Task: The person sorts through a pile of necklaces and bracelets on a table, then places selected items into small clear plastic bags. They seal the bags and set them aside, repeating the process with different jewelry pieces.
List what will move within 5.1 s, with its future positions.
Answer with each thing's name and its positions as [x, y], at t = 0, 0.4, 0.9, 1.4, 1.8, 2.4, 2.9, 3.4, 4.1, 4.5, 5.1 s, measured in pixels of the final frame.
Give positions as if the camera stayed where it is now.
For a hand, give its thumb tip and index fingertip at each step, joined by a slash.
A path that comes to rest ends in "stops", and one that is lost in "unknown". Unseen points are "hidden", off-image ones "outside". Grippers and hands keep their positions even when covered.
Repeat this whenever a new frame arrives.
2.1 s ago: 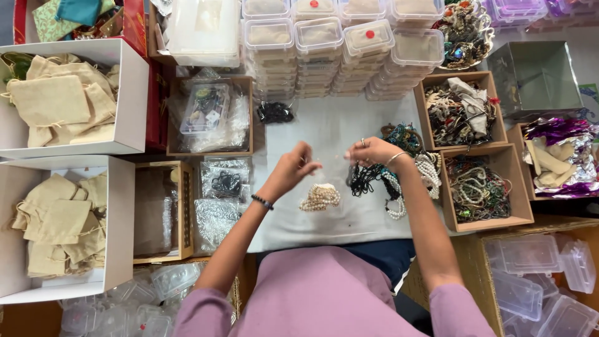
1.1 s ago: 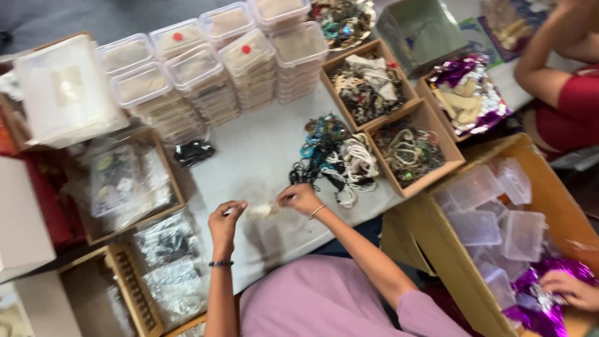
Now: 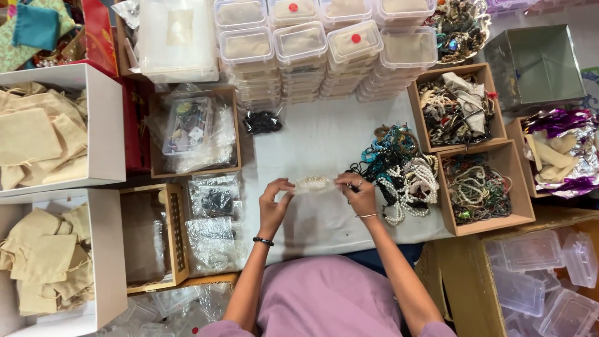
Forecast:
clear bag of pearl and gold beads: [314, 184] [309, 197] [311, 198] [310, 199] [308, 193] [314, 195] [312, 194] [309, 208] [303, 179] stops
left hand: [292, 194]/[291, 190] [294, 181]/[296, 182] [301, 194]/[300, 185] [301, 188]/[302, 187] [296, 183]/[300, 183] [297, 199]/[295, 194] [294, 195]/[293, 192] [271, 185]/[308, 184] [290, 191]/[298, 186] [285, 203]/[291, 196] [284, 187]/[287, 189]
right hand: [339, 186]/[337, 183] [318, 189]/[316, 179] [318, 184]/[319, 180] [320, 185]/[319, 180] [322, 180]/[319, 177] [328, 178]/[325, 177] [328, 181]/[325, 179] [323, 189]/[321, 182] [322, 184]/[317, 184] [323, 192]/[320, 190] [323, 183]/[322, 186]

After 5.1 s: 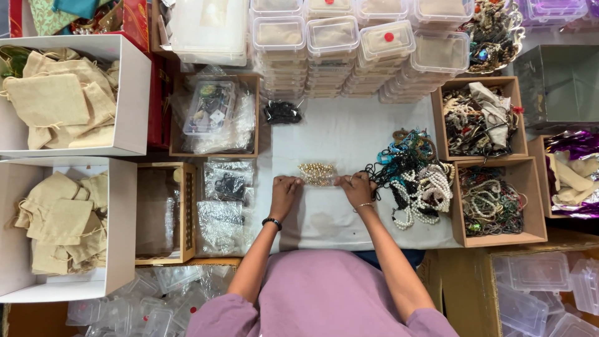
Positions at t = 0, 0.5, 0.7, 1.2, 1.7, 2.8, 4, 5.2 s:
clear bag of pearl and gold beads: [317, 174] [315, 170] [311, 173] [305, 151] [281, 132] [282, 130] [281, 133] [286, 134]
tangled pile of bead necklaces: [413, 182] [413, 182] [413, 182] [413, 182] [413, 182] [413, 182] [413, 182] [396, 179]
left hand: [299, 180]/[302, 182] [298, 170]/[302, 181] [299, 172]/[300, 180] [269, 165]/[279, 161] [277, 148]/[273, 144] [288, 141]/[266, 126] [287, 141]/[264, 130] [295, 186]/[285, 169]
right hand: [338, 180]/[336, 183] [332, 171]/[338, 160] [322, 184]/[316, 174] [309, 151]/[301, 139] [283, 130]/[280, 120] [300, 128]/[302, 128] [298, 134]/[300, 134] [423, 137]/[414, 126]

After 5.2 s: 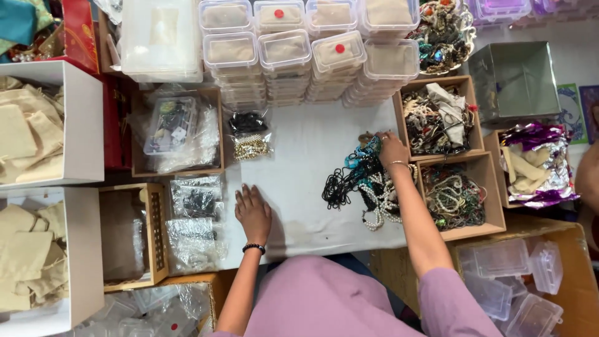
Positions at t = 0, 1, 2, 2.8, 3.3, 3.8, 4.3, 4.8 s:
turquoise bead necklace: [365, 154] [367, 174] [291, 178] stops
tangled pile of bead necklaces: [367, 184] [386, 197] [379, 187] stops
clear hinged box lid: [160, 36] [160, 36] [160, 36] outside [41, 3] stops
left hand: [264, 203]/[252, 186] [374, 222]/[357, 200] [224, 116]/[211, 101] [88, 14]/outside [204, 56]/[178, 35] [172, 39]/[166, 29] [181, 41]/[170, 31] [184, 35]/[178, 37]
right hand: [386, 145]/[377, 134] [379, 166]/[378, 159] [340, 176]/[338, 164] [237, 139]/[236, 131] [176, 145]/[176, 141] [215, 148]/[213, 143] [213, 164]/[211, 160] [213, 168]/[210, 163]

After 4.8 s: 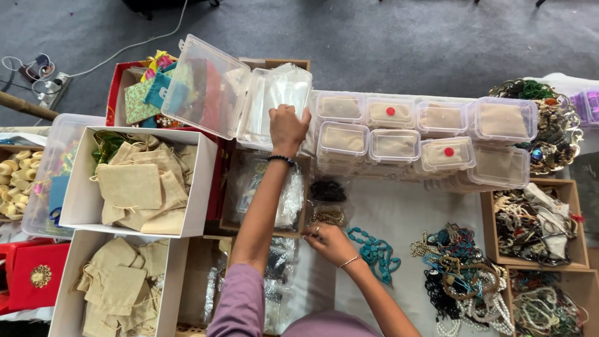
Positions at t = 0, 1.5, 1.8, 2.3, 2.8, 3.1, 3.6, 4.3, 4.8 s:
clear hinged box lid: [207, 87] [207, 87] [207, 87] [207, 87] [207, 87] [207, 87] [207, 87] [211, 82] [255, 123]
empty clear plastic bag: hidden hidden hidden hidden hidden hidden [270, 142] [335, 253] [356, 257]
left hand: [301, 111]/[294, 112] [281, 122]/[279, 122] [278, 119]/[273, 113] [269, 108]/[266, 104] [266, 104]/[266, 100] [252, 92]/[256, 90] [283, 166]/[278, 162] [191, 92]/[168, 87] [302, 189]/[290, 161]
right hand: [308, 238]/[304, 232] [315, 248]/[313, 241] [311, 254]/[312, 245] [306, 253]/[308, 241] [266, 146]/[261, 118] [271, 137]/[272, 116] [306, 149]/[288, 144] [351, 252]/[346, 242] [370, 264]/[365, 253]

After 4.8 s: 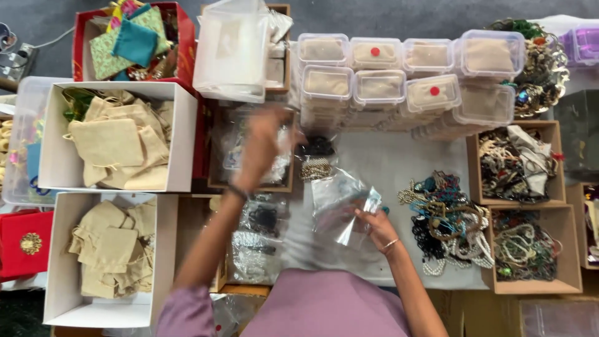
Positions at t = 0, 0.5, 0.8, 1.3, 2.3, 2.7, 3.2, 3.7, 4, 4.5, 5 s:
turquoise bead necklace: [363, 202] [363, 202] [363, 202] [370, 204] [378, 176] stops
empty clear plastic bag: [344, 206] [343, 231] [344, 225] [340, 239] [361, 243] [368, 219] [360, 226] [347, 234] [357, 243] [350, 234] [326, 218]
left hand: [288, 137]/[274, 108] [324, 219]/[328, 215] [328, 228]/[324, 219] [320, 228]/[317, 216] [347, 249]/[353, 241] [363, 229]/[359, 214] [348, 218]/[348, 210] [304, 195]/[308, 196] [314, 181]/[318, 177] [295, 210]/[296, 196] [291, 197]/[284, 188]
right hand: [358, 211]/[354, 202] [362, 221]/[360, 212] [350, 210]/[349, 205] [380, 231]/[371, 218] [370, 243]/[375, 237] [375, 228]/[373, 212] [367, 225]/[367, 217] [360, 222]/[358, 214] [362, 229]/[360, 221] [361, 224]/[359, 218] [336, 206]/[335, 200]

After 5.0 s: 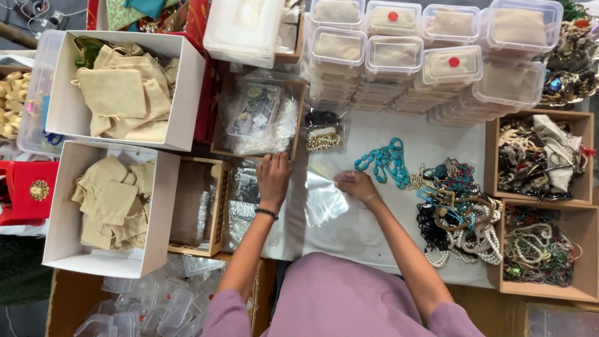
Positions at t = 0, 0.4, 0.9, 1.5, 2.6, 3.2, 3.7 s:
empty clear plastic bag: [325, 195] [322, 179] [312, 171] [323, 176] [321, 169] [343, 164] [343, 164]
empty clear plastic bag: hidden hidden hidden hidden hidden [376, 190] [368, 175]
left hand: [291, 167]/[284, 158] [282, 154]/[282, 155] [285, 164]/[284, 162] [318, 204]/[310, 209] [303, 178]/[302, 174] [377, 196]/[370, 177] [373, 200]/[373, 199]
right hand: [337, 185]/[336, 179] [327, 178]/[330, 173] [312, 171]/[317, 166] [329, 177]/[330, 181] [309, 207]/[307, 182] [378, 189]/[375, 180] [390, 183]/[390, 180]

